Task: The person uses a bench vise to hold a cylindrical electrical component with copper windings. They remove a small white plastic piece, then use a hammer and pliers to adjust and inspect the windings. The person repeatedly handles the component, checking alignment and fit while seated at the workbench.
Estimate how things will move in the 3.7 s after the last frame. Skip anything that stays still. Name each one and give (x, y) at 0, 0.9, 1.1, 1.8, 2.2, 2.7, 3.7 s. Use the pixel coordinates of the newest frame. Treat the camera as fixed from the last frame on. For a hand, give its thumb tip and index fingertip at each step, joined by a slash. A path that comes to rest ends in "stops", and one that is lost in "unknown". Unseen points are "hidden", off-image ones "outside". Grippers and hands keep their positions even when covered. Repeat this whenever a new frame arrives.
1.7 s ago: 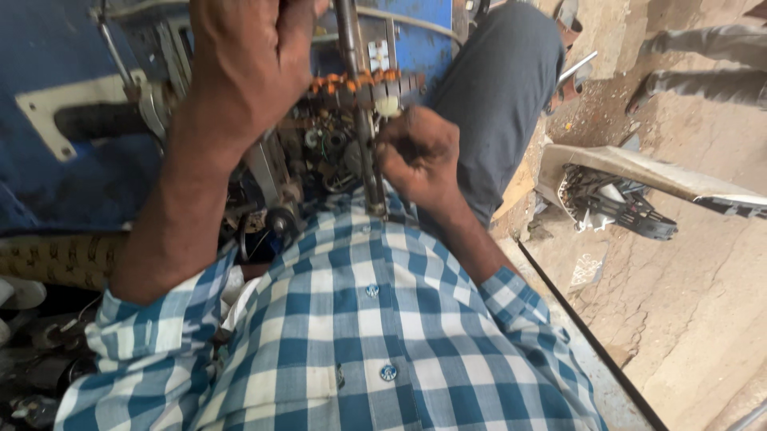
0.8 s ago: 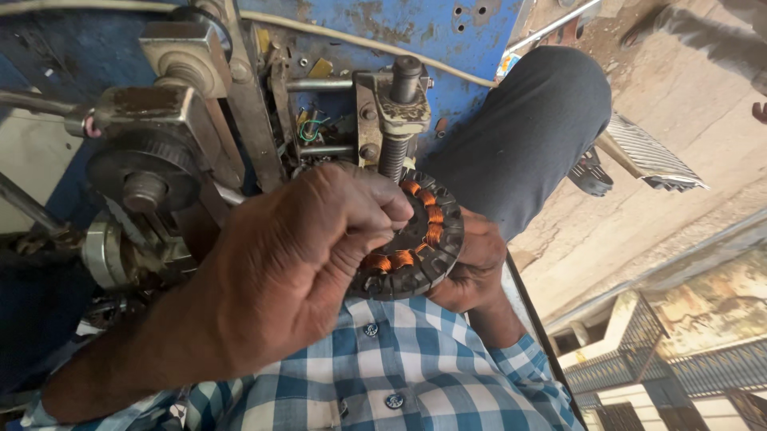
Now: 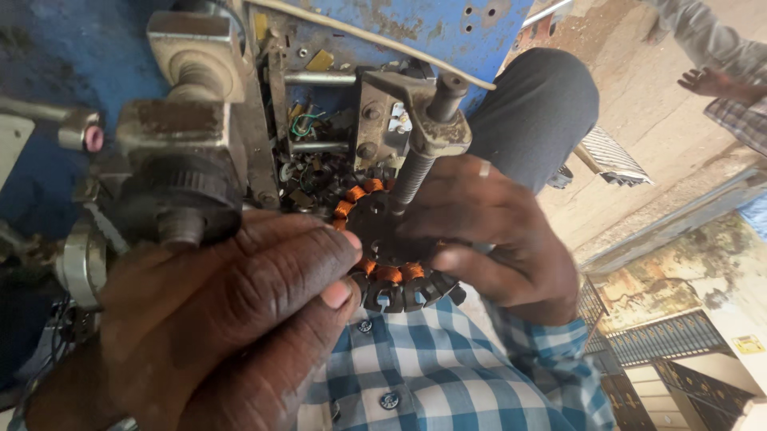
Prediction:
fan stator with copper windings and shaft: (389, 239) (389, 239) (389, 239) (389, 239) (389, 239) (389, 239) (265, 35)
left hand: (326, 328)/(326, 303) (353, 310)/(342, 262) (350, 315)/(339, 271) (399, 323)/(403, 273) (314, 321)/(334, 289) (321, 251)/(337, 214) (209, 59)/(196, 20)
right hand: (442, 255)/(426, 235) (425, 280)/(419, 266) (410, 265)/(408, 250) (424, 226)/(413, 226) (447, 192)/(428, 204) (422, 191)/(402, 195) (345, 53)/outside

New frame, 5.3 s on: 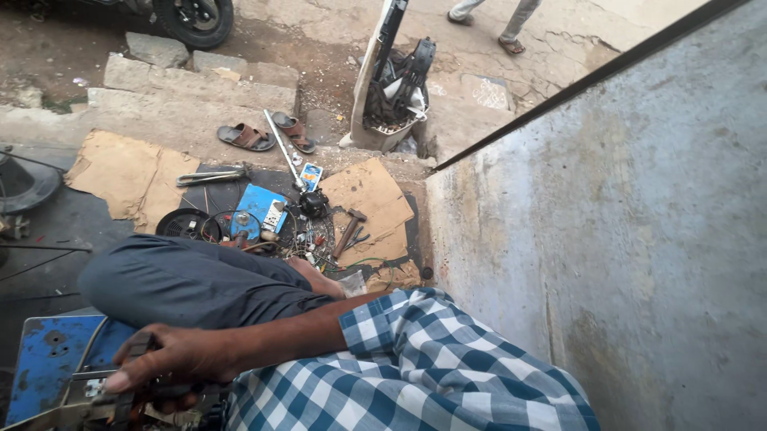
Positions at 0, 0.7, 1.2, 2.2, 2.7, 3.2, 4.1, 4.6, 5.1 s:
fan stator with copper windings and shaft: (134, 381) (200, 366) (209, 360) (267, 302) (275, 301) (273, 305) (272, 293) (266, 308) (272, 296)
right hand: (117, 382)/(123, 382) (226, 329)/(199, 351) (251, 327)/(213, 332) (286, 301)/(271, 283) (296, 306)/(277, 286) (293, 309)/(257, 261) (284, 316)/(261, 298) (284, 320)/(258, 303) (286, 319)/(270, 298)

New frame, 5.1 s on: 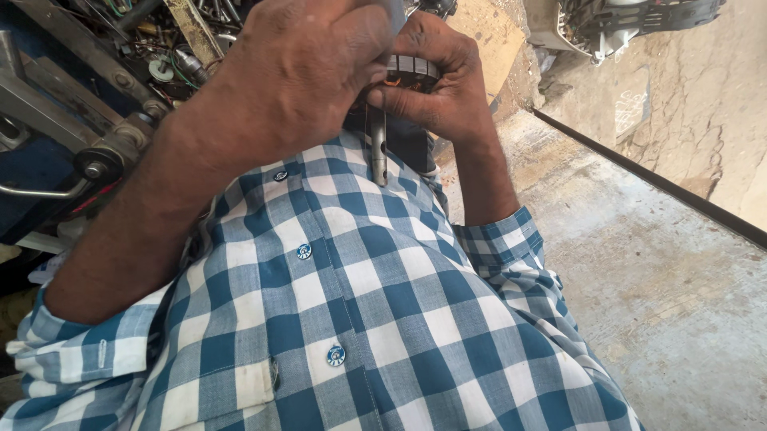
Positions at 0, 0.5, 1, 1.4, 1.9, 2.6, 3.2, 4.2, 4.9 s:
fan stator with copper windings and shaft: (398, 74) (393, 72) (381, 73) (389, 78) (360, 41) (351, 67) (363, 68) (366, 58) (370, 60)
left hand: (375, 62)/(370, 48) (372, 100)/(359, 106) (372, 18)/(355, 9) (364, 7)/outside outside (336, 39)/(301, 28) (335, 51)/(302, 27) (358, 66)/(324, 31) (353, 48)/(319, 24)
right hand: (371, 105)/(381, 66) (368, 104)/(372, 56) (373, 100)/(380, 57) (387, 95)/(401, 59) (361, 83)/(370, 43) (383, 102)/(385, 93) (412, 64)/(411, 65) (411, 44)/(398, 51) (434, 59)/(418, 59)

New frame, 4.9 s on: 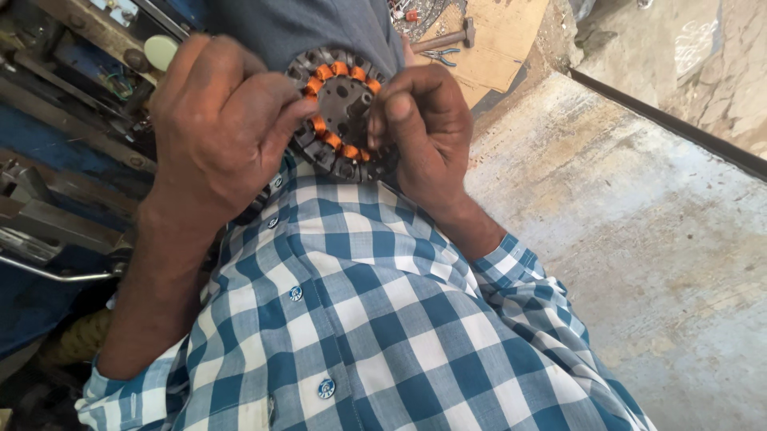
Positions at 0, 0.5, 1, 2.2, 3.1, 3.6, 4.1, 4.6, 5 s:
fan stator with copper windings and shaft: (343, 114) (344, 114) (364, 46) (366, 156) (358, 157) (359, 152) (362, 160) (366, 172) (364, 182)
left hand: (325, 107)/(289, 92) (335, 75)/(301, 73) (308, 18)/outside (311, 235)/(303, 224) (296, 223)/(285, 220) (337, 196)/(343, 179) (360, 248)/(375, 229) (359, 276)/(368, 261) (342, 277)/(359, 267)
right hand: (404, 103)/(392, 99) (358, 180)/(378, 44) (394, 98)/(365, 6) (439, 161)/(328, 64) (426, 157)/(325, 64) (415, 150)/(314, 73) (440, 143)/(307, 91) (457, 163)/(312, 97) (449, 178)/(305, 102)

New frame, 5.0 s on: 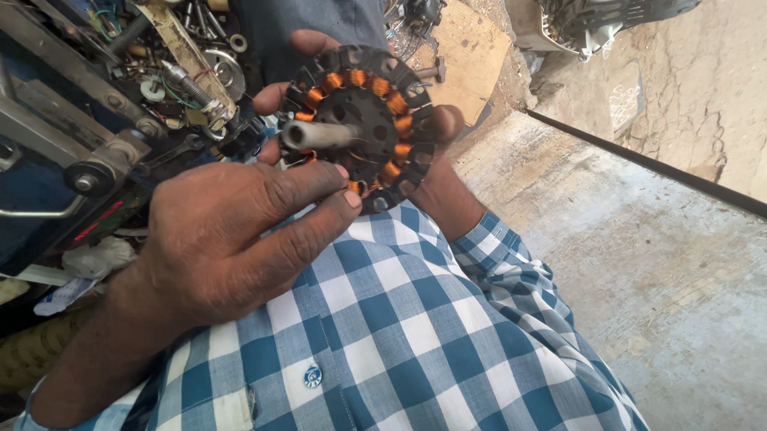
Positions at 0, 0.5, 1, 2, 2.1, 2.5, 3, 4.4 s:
fan stator with copper windings and shaft: (357, 127) (342, 121) (338, 119) (285, 130) (280, 129) (284, 117) (276, 115) (281, 120)
left hand: (334, 216)/(357, 193) (360, 192)/(370, 166) (348, 160)/(354, 133) (269, 197)/(258, 132) (269, 193)/(255, 127) (261, 158)/(267, 142) (258, 157)/(264, 143) (262, 167)/(273, 149)
right hand: (450, 116)/(296, 39) (414, 120)/(289, 32) (410, 122)/(291, 31) (332, 90)/(277, 29) (344, 78)/(276, 28) (370, 51)/(288, 32) (310, 157)/(302, 127) (319, 158)/(316, 150)

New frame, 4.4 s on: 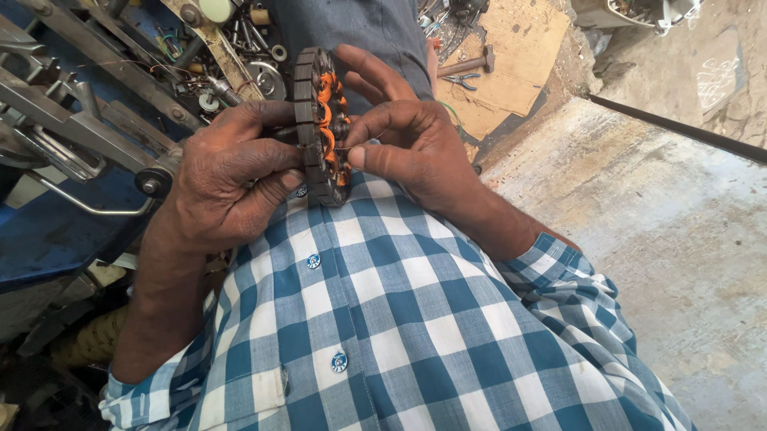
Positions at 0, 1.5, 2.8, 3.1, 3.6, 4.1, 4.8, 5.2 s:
fan stator with copper windings and shaft: (321, 127) (334, 127) (362, 130) (351, 139) (348, 139) (344, 139) stops
left hand: (304, 171)/(314, 154) (302, 166)/(313, 150) (342, 162)/(338, 148) (320, 168)/(316, 160) (318, 173)/(309, 166) (315, 175)/(303, 173) (293, 158)/(287, 163) (300, 157)/(292, 164)
right hand: (357, 160)/(354, 153) (376, 143)/(381, 142) (399, 159)/(406, 155) (384, 167)/(376, 153) (365, 172)/(362, 163) (381, 156)/(379, 153) (382, 156)/(382, 153) (417, 134)/(414, 130)

